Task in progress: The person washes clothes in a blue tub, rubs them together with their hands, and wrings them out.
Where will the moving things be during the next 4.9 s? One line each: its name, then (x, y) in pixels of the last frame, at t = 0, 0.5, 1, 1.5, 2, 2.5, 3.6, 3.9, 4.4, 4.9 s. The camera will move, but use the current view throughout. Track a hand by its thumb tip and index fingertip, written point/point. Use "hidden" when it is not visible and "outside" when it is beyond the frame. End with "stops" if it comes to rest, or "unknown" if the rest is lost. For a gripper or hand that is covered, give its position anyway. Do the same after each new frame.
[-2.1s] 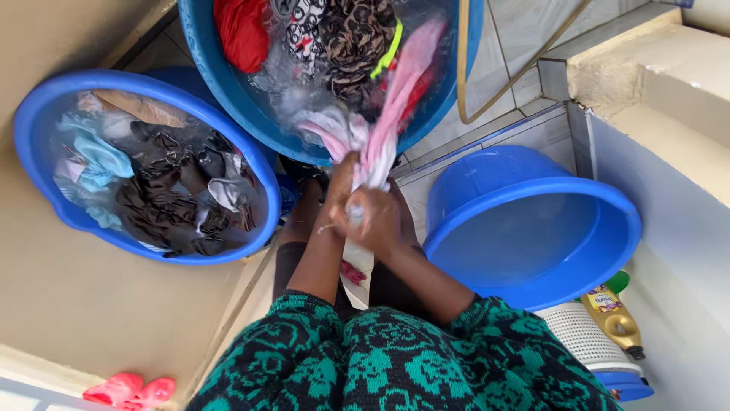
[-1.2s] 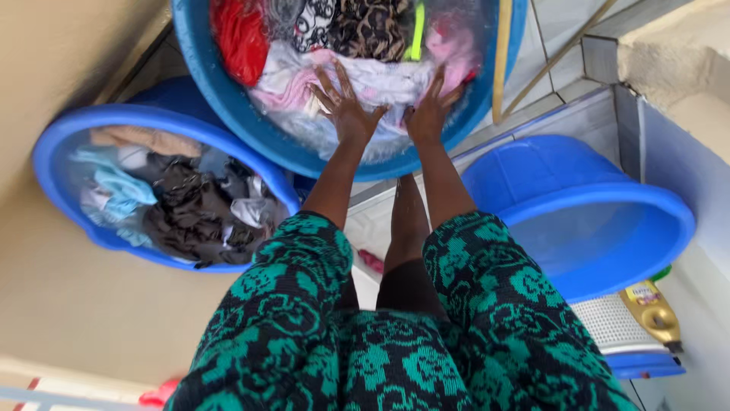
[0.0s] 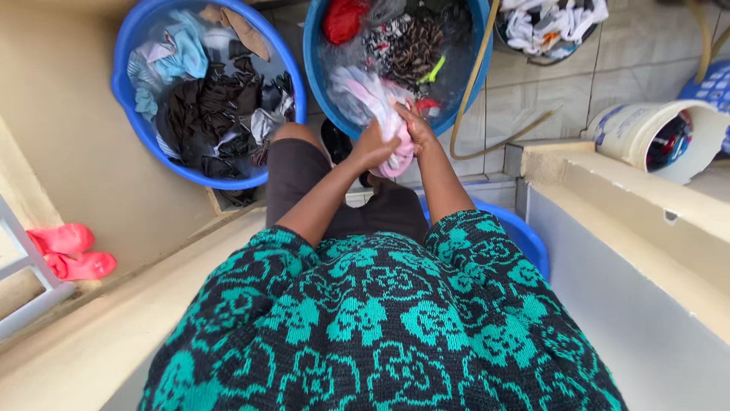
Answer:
pink, white and red garment: (382, 120) (374, 121) (377, 83) (384, 91) (396, 96) (392, 87) (392, 94) (396, 106) (391, 96) (394, 82)
left hand: (397, 135)/(384, 118) (385, 101)/(385, 99) (402, 113)/(389, 105) (407, 115)/(393, 101) (400, 106)/(403, 114) (394, 103)/(398, 107) (366, 100)/(357, 96) (363, 109)/(361, 112) (386, 107)/(390, 119) (401, 68)/(408, 83)
right hand: (398, 106)/(404, 97) (358, 139)/(365, 105) (397, 78)/(403, 76) (400, 81)/(398, 89) (395, 100)/(416, 83) (373, 105)/(387, 92) (390, 112)/(404, 88) (394, 106)/(406, 96) (378, 105)/(388, 107) (373, 94)/(385, 84)

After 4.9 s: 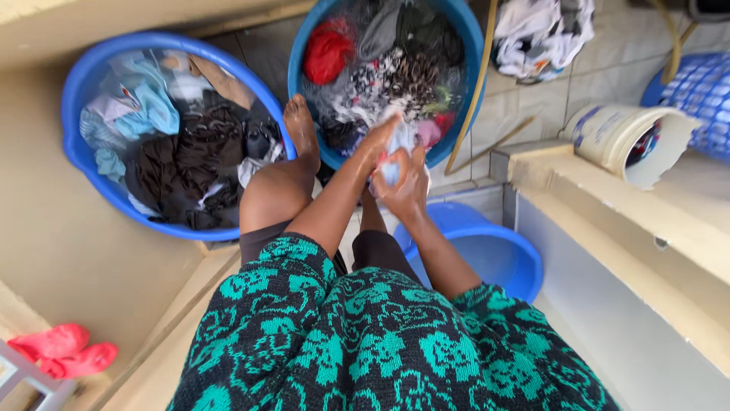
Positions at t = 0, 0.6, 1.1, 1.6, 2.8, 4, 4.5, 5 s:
pink, white and red garment: (399, 139) (394, 142) (399, 135) (404, 141) (396, 136) (479, 206) (661, 226) (436, 193)
left hand: (399, 114)/(405, 126) (404, 118)/(411, 133) (416, 137)/(409, 141) (425, 150)/(416, 133) (392, 124)/(395, 140) (420, 216)/(441, 152) (429, 157)/(410, 120) (450, 230)/(452, 189)
right hand: (387, 168)/(399, 156) (386, 164)/(395, 158) (414, 135)/(420, 127) (418, 123)/(419, 117) (384, 159)/(387, 155) (554, 323)/(575, 308) outside (410, 209)/(452, 162)

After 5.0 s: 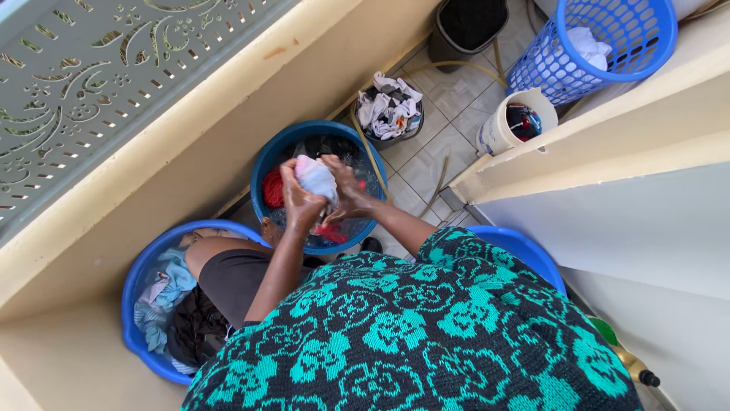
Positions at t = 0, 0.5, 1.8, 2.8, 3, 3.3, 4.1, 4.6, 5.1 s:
pink, white and red garment: (316, 183) (323, 143) (337, 152) (278, 135) (286, 152) (312, 148) (356, 144) (312, 141) (358, 179)
left hand: (321, 188)/(298, 161) (278, 99)/(290, 69) (351, 192)/(308, 169) (308, 162)/(308, 131) (304, 151)/(298, 125) (327, 161)/(316, 142) (343, 174)/(329, 151) (330, 171)/(330, 136) (358, 210)/(348, 170)
right hand: (328, 215)/(327, 170) (339, 160)/(311, 154) (325, 150)/(329, 142) (286, 161)/(257, 134) (301, 183)/(282, 164) (308, 176)/(302, 168) (322, 189)/(316, 162) (330, 172)/(300, 147) (331, 194)/(327, 169)

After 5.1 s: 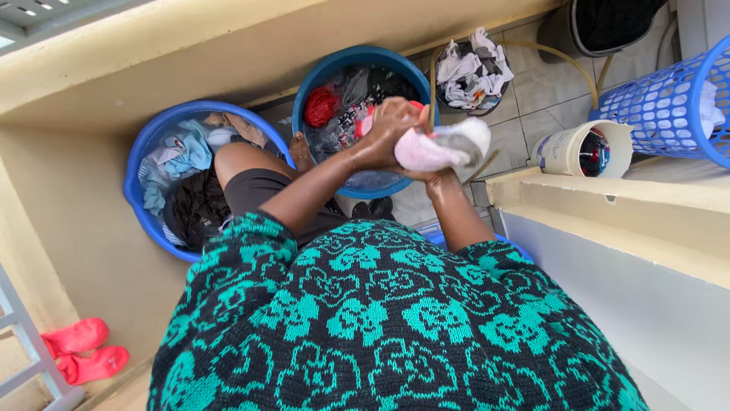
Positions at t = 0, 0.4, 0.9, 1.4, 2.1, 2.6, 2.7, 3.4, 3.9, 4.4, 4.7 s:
pink, white and red garment: (428, 144) (422, 158) (412, 170) (396, 168) (408, 169) (438, 129) (428, 131) (425, 132) (421, 120) (405, 178) (380, 176)
left hand: (412, 175)/(423, 130) (367, 122)/(385, 137) (402, 124)/(415, 113) (398, 140)/(395, 128) (378, 80)/(375, 88) (371, 81)/(405, 87) (373, 84)/(412, 87) (405, 108)/(397, 85) (345, 69)/(392, 54) (410, 95)/(416, 97) (393, 123)/(394, 119)
right hand: (392, 145)/(398, 115) (402, 139)/(386, 107) (423, 193)/(404, 181) (377, 175)/(377, 164) (402, 164)/(383, 156) (430, 156)/(417, 112) (407, 144)/(417, 95) (443, 147)/(414, 101) (451, 130)/(390, 109) (414, 163)/(382, 148) (389, 153)/(370, 142)

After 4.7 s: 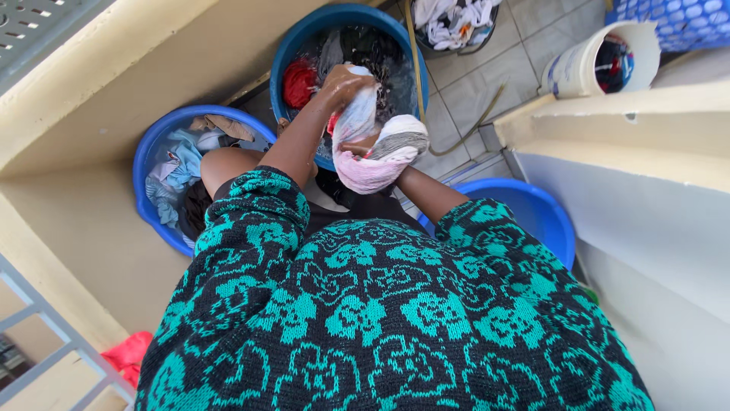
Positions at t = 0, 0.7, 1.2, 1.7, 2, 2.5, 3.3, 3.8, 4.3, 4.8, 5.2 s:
pink, white and red garment: (371, 148) (431, 230) (493, 225) stops
leopard-print garment with purple trim: hidden (374, 86) (374, 86) (374, 86) (368, 112) (360, 104) (351, 101) (356, 95) (358, 99) (366, 96) (352, 99)
left hand: (369, 90)/(370, 85) (425, 162)/(418, 159) (445, 243)/(457, 241) (343, 173)/(340, 172) (344, 167)/(343, 168) (355, 149)/(359, 161) (345, 134)/(365, 139) (366, 142)/(359, 137) (357, 152)/(366, 164) (364, 133)/(376, 132) (370, 152)/(348, 139)
right hand: (362, 128)/(343, 119) (476, 212)/(455, 199) (469, 242)/(464, 242) (378, 156)/(375, 156) (362, 143)/(364, 134) (367, 142)/(367, 142) (367, 167)/(365, 159) (389, 136)/(393, 126) (364, 141)/(367, 131) (382, 121)/(400, 109) (366, 140)/(358, 144)

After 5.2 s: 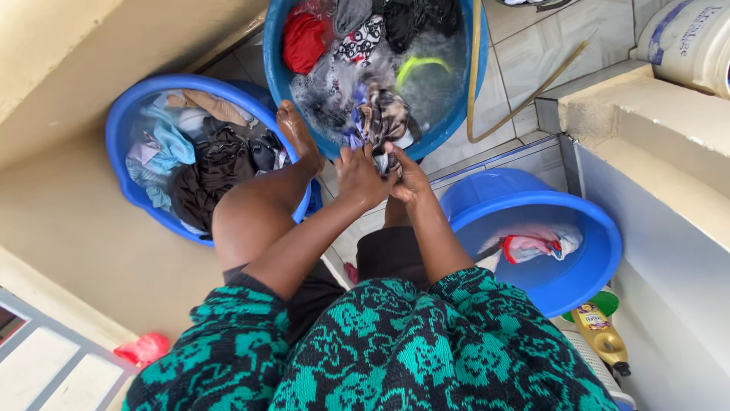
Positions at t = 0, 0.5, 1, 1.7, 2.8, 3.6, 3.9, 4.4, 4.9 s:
leopard-print garment with purple trim: (379, 123) (403, 161) (395, 172) (382, 160) (378, 150) (485, 215) (518, 235) stops
black, white and red patterned garment: (360, 41) (360, 41) (360, 41) (360, 41) (360, 41) (360, 41) (349, 69) (321, 93) (334, 107)
left hand: (398, 173)/(369, 148) (320, 109)/(353, 82) (341, 139)/(378, 118) (332, 106)/(346, 66) (387, 111)/(378, 112) (371, 153)/(362, 159) (359, 175)/(357, 170) (368, 118)/(371, 124) (359, 99)/(360, 114)
right hand: (392, 148)/(380, 147) (396, 177)/(365, 181) (394, 185)/(372, 178) (392, 174)/(365, 173) (355, 182)/(382, 150) (384, 114)/(375, 101) (379, 100)/(374, 86) (355, 167)/(365, 170) (358, 138)/(369, 136)

